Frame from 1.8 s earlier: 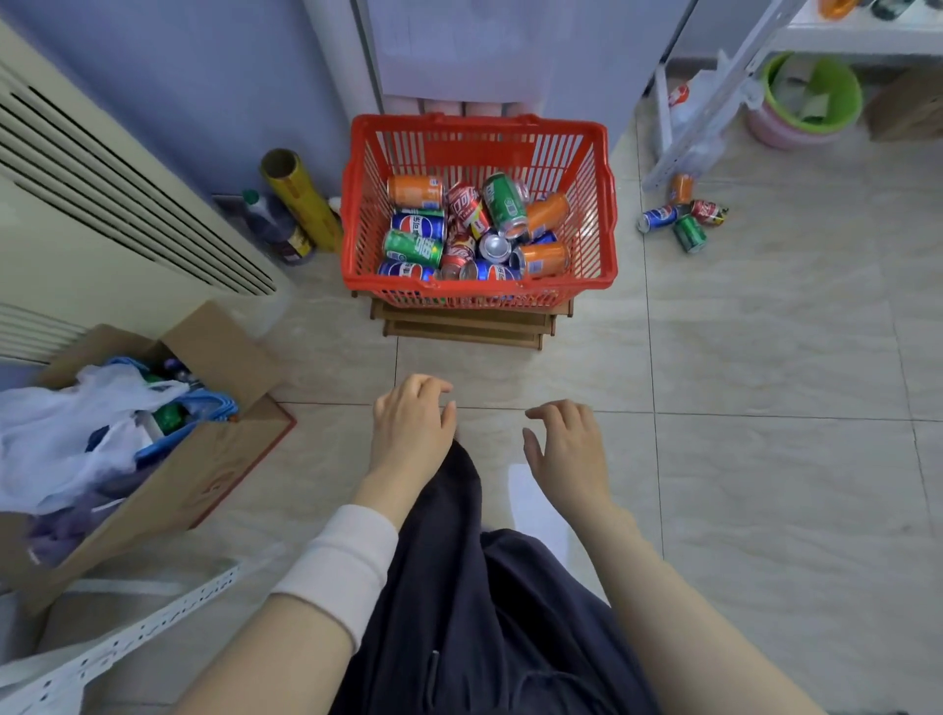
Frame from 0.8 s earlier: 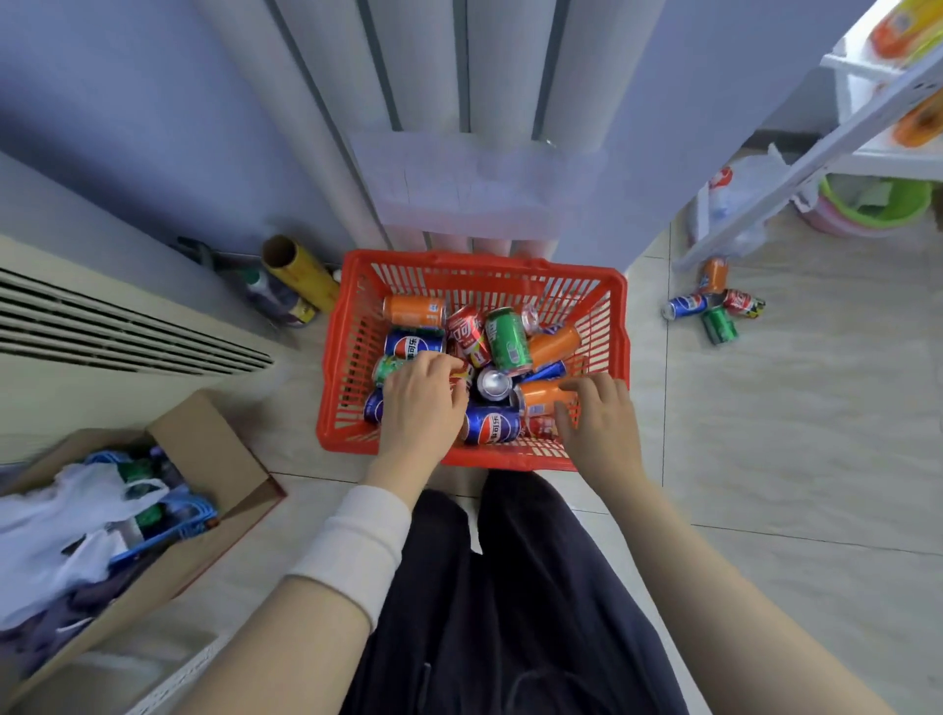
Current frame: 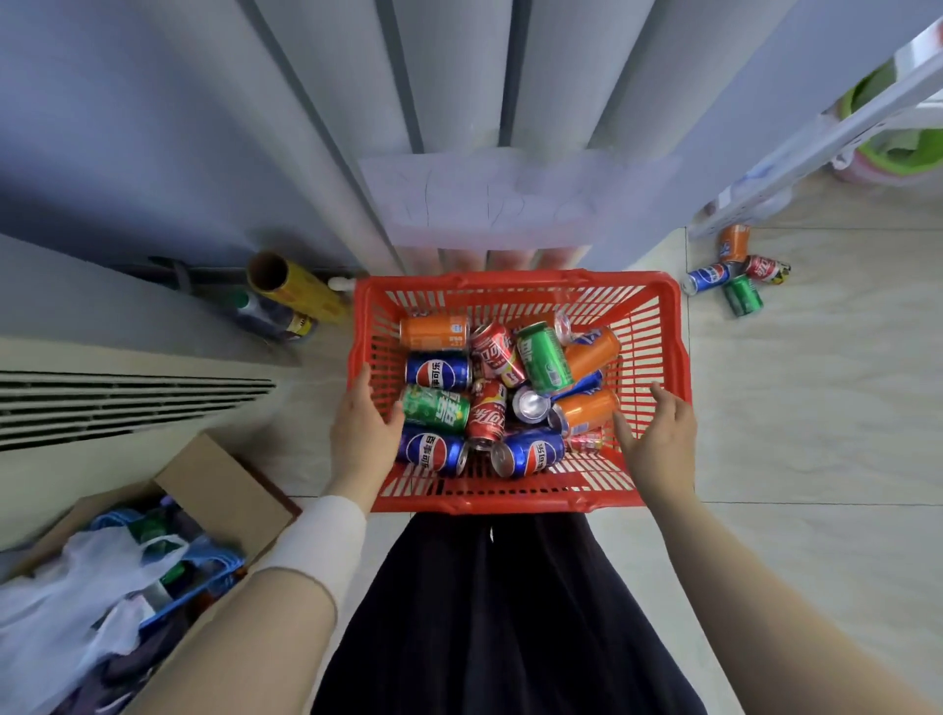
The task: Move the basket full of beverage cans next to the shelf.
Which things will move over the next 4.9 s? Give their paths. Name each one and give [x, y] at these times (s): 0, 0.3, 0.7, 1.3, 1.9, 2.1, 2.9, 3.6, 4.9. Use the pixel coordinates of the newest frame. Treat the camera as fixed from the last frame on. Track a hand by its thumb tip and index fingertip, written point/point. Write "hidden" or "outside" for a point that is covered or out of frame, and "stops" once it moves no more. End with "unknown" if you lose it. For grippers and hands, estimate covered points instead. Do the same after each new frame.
red plastic shopping basket: [517, 391] [517, 391] [514, 391] [516, 391] [538, 426] [569, 459] [804, 564] outside outside
green Sprite can: [435, 408] [435, 408] [436, 406] [436, 405] [449, 421] [472, 432] [682, 490] [919, 431] outside
green Sprite can: [542, 357] [542, 357] [544, 358] [545, 357] [573, 391] [607, 426] [841, 542] outside outside
blue Pepsi can: [432, 451] [432, 451] [433, 446] [433, 445] [439, 465] [454, 477] [658, 529] [891, 458] outside
blue Pepsi can: [528, 453] [528, 453] [529, 449] [529, 448] [540, 488] [555, 521] [750, 613] outside outside
left hand: [401, 399]/[375, 362] [364, 387]/[348, 399] [373, 360]/[376, 375] [371, 349]/[381, 381] [391, 351]/[394, 383] [433, 349]/[431, 376] [722, 395]/[692, 419] outside outside
right hand: [617, 413]/[656, 386] [660, 383]/[702, 375] [673, 360]/[670, 376] [670, 350]/[653, 381] [712, 406]/[688, 431] [756, 471]/[722, 491] outside outside outside

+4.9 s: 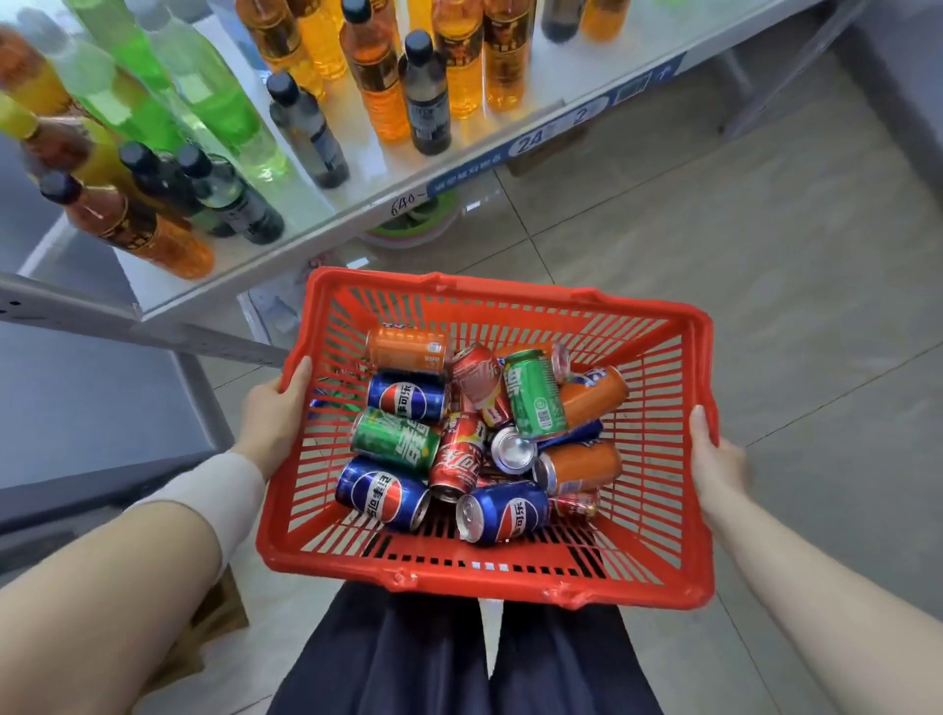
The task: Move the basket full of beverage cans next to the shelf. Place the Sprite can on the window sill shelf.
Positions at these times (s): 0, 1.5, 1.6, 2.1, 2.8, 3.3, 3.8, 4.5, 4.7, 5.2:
red plastic shopping basket: [495, 438] [505, 320] [501, 314] [499, 299] stops
green Sprite can: [395, 441] [460, 344] [459, 340] [460, 327] [458, 322] stops
green Sprite can: [533, 394] [512, 281] [508, 276] [504, 266] stops
blue Pepsi can: [383, 494] [468, 379] [466, 372] [469, 357] stops
blue Pepsi can: [502, 513] [534, 355] [529, 348] [526, 331] stops
left hand: [312, 355]/[321, 385] [403, 319]/[411, 334] [402, 316]/[410, 329] [404, 310]/[407, 327] [403, 302]/[408, 317] [402, 309]/[406, 325] [423, 327]/[412, 347] [480, 356]/[467, 360] [473, 338]/[461, 343] [464, 327]/[447, 306]
right hand: [698, 400]/[674, 441] [589, 241]/[590, 265] [581, 237]/[584, 261] [569, 224]/[572, 244] [565, 220]/[569, 238] [569, 224]/[575, 244] [569, 255]/[593, 247] [567, 305]/[581, 293] [561, 298]/[574, 286] [503, 271]/[514, 255]

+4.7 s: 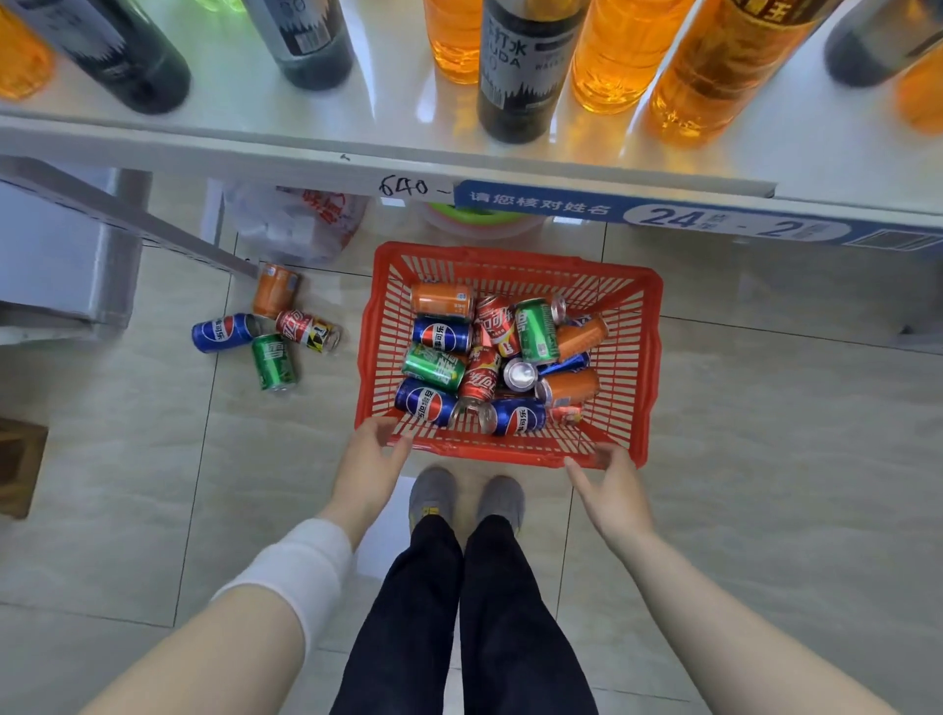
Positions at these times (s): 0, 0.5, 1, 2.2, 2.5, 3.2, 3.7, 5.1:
green Sprite can: [435, 367] [435, 367] [440, 368] [450, 383] [437, 416] hidden hidden hidden
green Sprite can: [536, 332] [536, 332] [536, 327] [524, 383] [540, 420] hidden hidden hidden
left hand: [408, 428]/[395, 417] [440, 373]/[438, 333] [426, 377]/[447, 341] [457, 409]/[436, 370] [460, 429]/[443, 399] unknown
right hand: [564, 453]/[595, 440] [528, 341]/[557, 328] [510, 333]/[552, 311] [523, 371]/[515, 375] [536, 412]/[524, 398] unknown

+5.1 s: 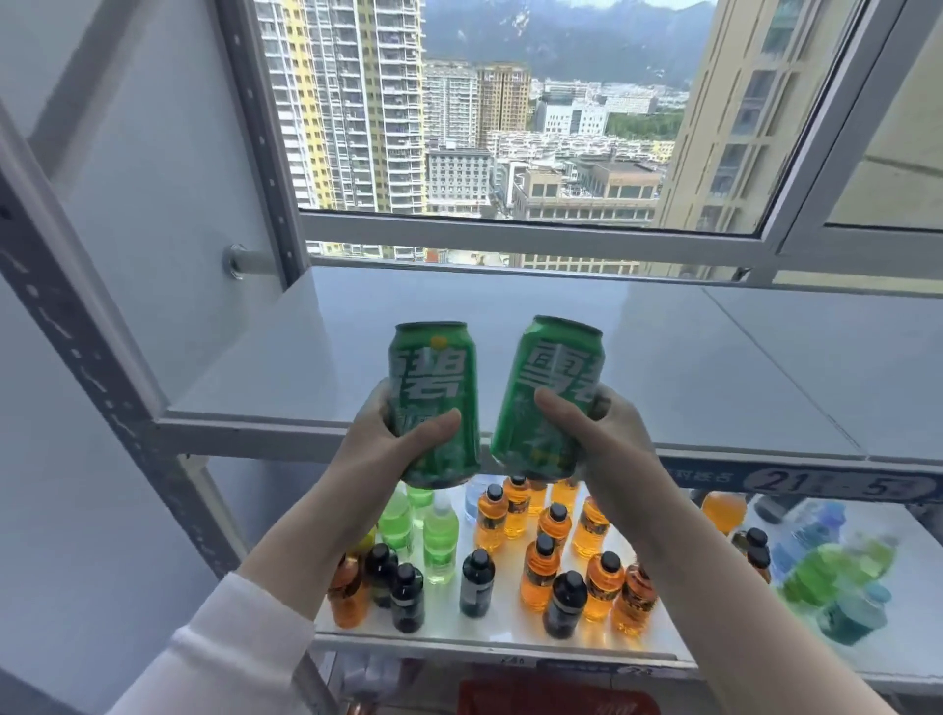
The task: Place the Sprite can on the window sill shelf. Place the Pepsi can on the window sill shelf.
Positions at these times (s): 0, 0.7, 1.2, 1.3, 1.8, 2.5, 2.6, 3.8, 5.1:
green Sprite can: [435, 402] [326, 250] [329, 259] [329, 260] [333, 274] [336, 264] [336, 264] [330, 262] hidden
green Sprite can: [547, 398] [410, 259] [383, 249] [380, 250] [375, 268] [377, 260] [377, 260] [378, 263] hidden
left hand: [464, 429]/[443, 387] [346, 271]/[327, 238] [340, 279]/[329, 246] [340, 280]/[328, 248] [342, 297]/[330, 262] [346, 285]/[334, 253] [345, 286]/[335, 252] [338, 294]/[292, 253] outside/[513, 679]
right hand: [538, 406]/[534, 384] [399, 277]/[426, 249] [374, 267]/[399, 240] [371, 268]/[395, 242] [369, 291]/[393, 259] [369, 281]/[395, 248] [369, 281]/[396, 248] [385, 302]/[442, 266] outside

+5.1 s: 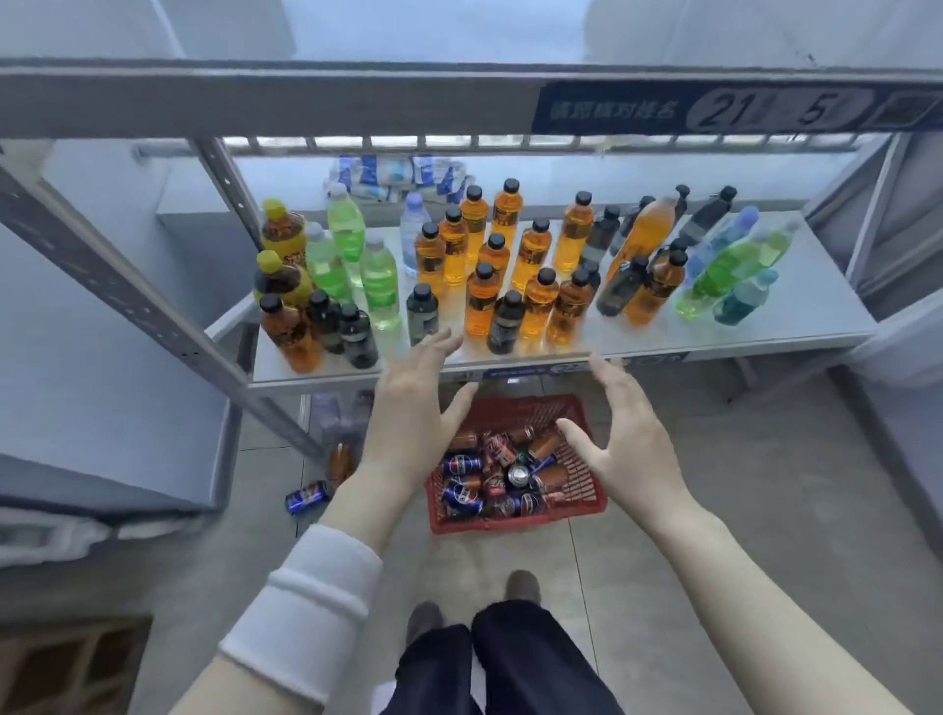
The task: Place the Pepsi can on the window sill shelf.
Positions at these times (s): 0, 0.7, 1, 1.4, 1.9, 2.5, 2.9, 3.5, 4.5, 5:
blue Pepsi can: [461, 498] [461, 498] [461, 498] [461, 498] [470, 496] [516, 475] [535, 463] [463, 395] outside outside
blue Pepsi can: [516, 504] [516, 504] [516, 504] [516, 504] [522, 492] [554, 472] [584, 453] [530, 392] outside outside
left hand: [473, 384]/[458, 332] [511, 491]/[502, 459] [484, 503]/[483, 486] [462, 499]/[471, 479] [469, 511]/[466, 486] [534, 478]/[519, 464] [553, 470]/[527, 453] [489, 418]/[447, 370] outside outside
right hand: [557, 418]/[589, 349] [583, 484]/[587, 444] [538, 500]/[533, 472] [528, 509]/[507, 485] [527, 505]/[514, 478] [549, 476]/[545, 471] [586, 450]/[566, 446] [515, 408]/[515, 381] outside outside

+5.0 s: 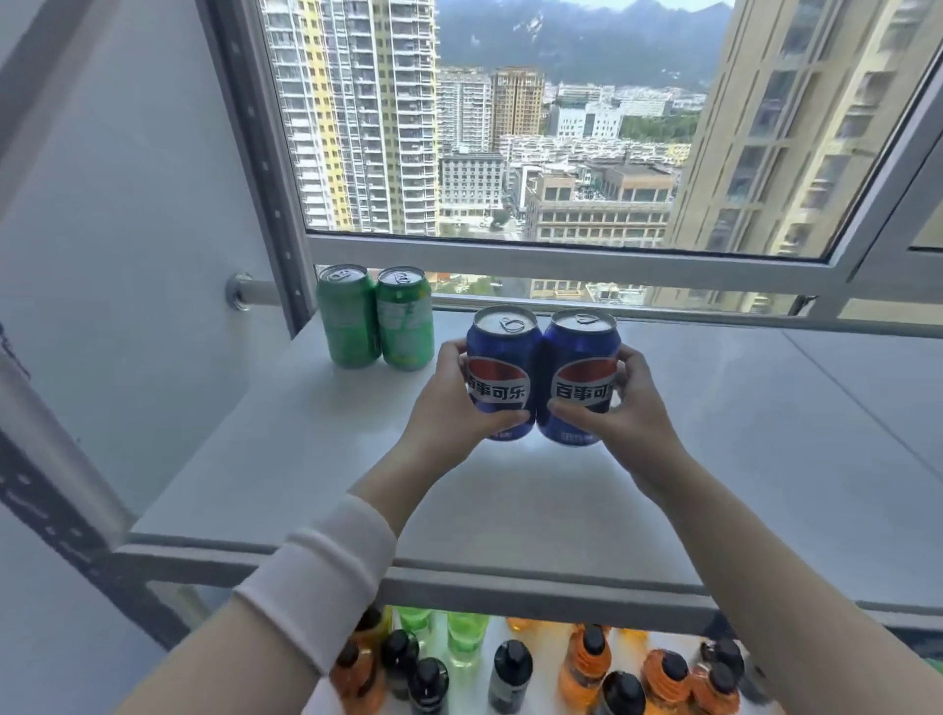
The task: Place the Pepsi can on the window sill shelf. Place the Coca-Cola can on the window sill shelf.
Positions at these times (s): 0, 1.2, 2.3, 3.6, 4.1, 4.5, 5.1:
blue Pepsi can: [502, 373] [478, 332] [461, 321] [458, 322] [458, 322] hidden hidden
blue Pepsi can: [578, 376] [537, 330] [516, 318] [516, 325] [516, 325] hidden hidden
left hand: [529, 423]/[486, 354] [494, 320]/[491, 250] [481, 306]/[473, 271] [570, 407]/[556, 335] outside/[712, 636] outside outside
right hand: [549, 409]/[589, 348] [525, 308]/[552, 263] [506, 291]/[526, 256] [606, 427]/[647, 359] outside/[840, 679] outside outside

